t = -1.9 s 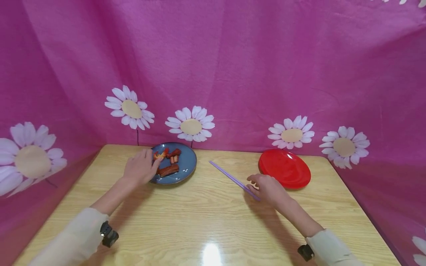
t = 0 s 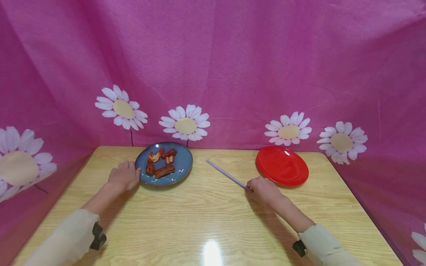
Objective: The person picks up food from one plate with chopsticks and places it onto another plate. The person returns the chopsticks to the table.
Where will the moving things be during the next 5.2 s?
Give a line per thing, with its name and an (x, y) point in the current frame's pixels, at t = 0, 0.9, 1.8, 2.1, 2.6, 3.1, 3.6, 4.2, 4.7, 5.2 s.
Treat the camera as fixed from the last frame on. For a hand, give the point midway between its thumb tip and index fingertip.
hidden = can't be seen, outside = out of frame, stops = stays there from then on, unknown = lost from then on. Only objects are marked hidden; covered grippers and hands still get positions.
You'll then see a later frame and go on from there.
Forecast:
pair of purple chopsticks: (232, 179) (235, 178) (239, 167) (235, 169) (234, 172) (236, 173) (238, 174) (233, 171) (235, 169) (231, 167)
right hand: (249, 189) (252, 188) (254, 184) (247, 186) (245, 181) (243, 182) (246, 175) (243, 175) (252, 162) (247, 157)

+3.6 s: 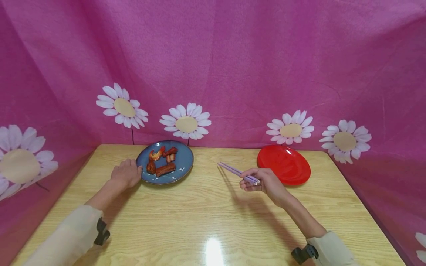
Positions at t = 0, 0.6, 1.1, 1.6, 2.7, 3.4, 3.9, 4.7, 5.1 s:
pair of purple chopsticks: (238, 174) (233, 170) (235, 168) (231, 166) (198, 153) (188, 149) (185, 144) (173, 141) (172, 141)
right hand: (247, 174) (244, 174) (253, 161) (248, 156) (210, 144) (198, 139) (193, 131) (177, 125) (176, 126)

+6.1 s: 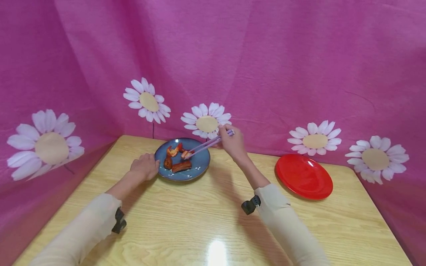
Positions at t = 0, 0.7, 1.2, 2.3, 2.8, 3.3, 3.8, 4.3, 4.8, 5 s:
pair of purple chopsticks: (208, 144) (236, 140) (265, 145) (314, 156) (316, 159) (314, 151) (270, 146) (231, 151) (215, 156) (212, 157)
small striped pork belly piece: (186, 154) (209, 150) (236, 152) (286, 166) (290, 172) stops
right hand: (222, 131) (251, 128) (278, 132) (326, 142) (324, 144) (323, 139) (282, 135) (244, 141) (226, 146) (221, 149)

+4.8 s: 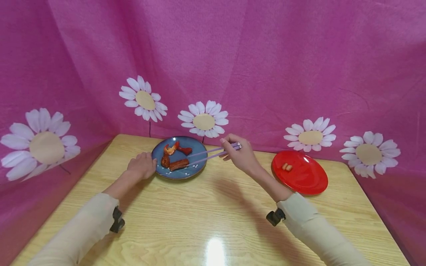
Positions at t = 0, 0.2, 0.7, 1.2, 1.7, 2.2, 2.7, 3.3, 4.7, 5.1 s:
pair of purple chopsticks: (213, 154) (209, 155) (204, 159) (200, 158) (200, 161) (209, 159) (224, 154) (240, 152) (281, 156) (293, 158)
long brown rib piece: (179, 164) (179, 164) (179, 164) (179, 162) (186, 159) (192, 154) (205, 146) (221, 142) (260, 144) (271, 145)
right hand: (224, 144) (219, 146) (212, 152) (207, 153) (207, 162) (214, 160) (230, 156) (246, 154) (285, 160) (297, 161)

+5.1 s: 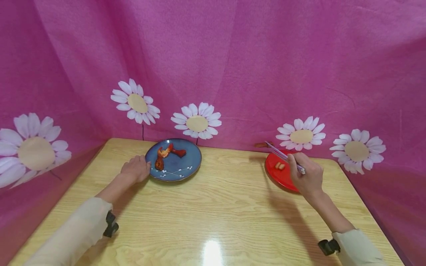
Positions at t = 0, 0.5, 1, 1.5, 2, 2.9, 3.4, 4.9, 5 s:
pair of purple chopsticks: (284, 157) (293, 160) (296, 162) (299, 163) (300, 162) (279, 153) (262, 151) (217, 153) (216, 153)
long brown rib piece: (264, 145) (275, 150) (280, 155) (283, 158) stops
right hand: (289, 159) (297, 162) (300, 163) (301, 163) (307, 159) (289, 147) (272, 146) (230, 146) (228, 146)

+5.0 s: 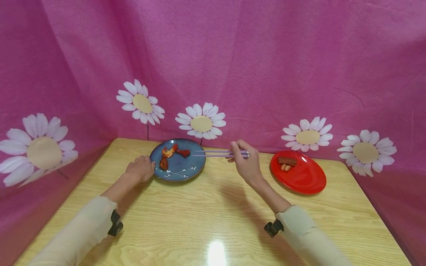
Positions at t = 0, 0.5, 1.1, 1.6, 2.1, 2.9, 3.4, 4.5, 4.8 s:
pair of purple chopsticks: (220, 154) (212, 152) (202, 150) (198, 151) (195, 150) (202, 150) (210, 149) (243, 147) (251, 147)
small dark red drumstick: (184, 153) (184, 153) (184, 153) (184, 153) (183, 152) (186, 151) (190, 149) (215, 140) (223, 140)
right hand: (232, 147) (225, 145) (214, 143) (208, 144) (205, 143) (214, 144) (223, 144) (257, 143) (267, 143)

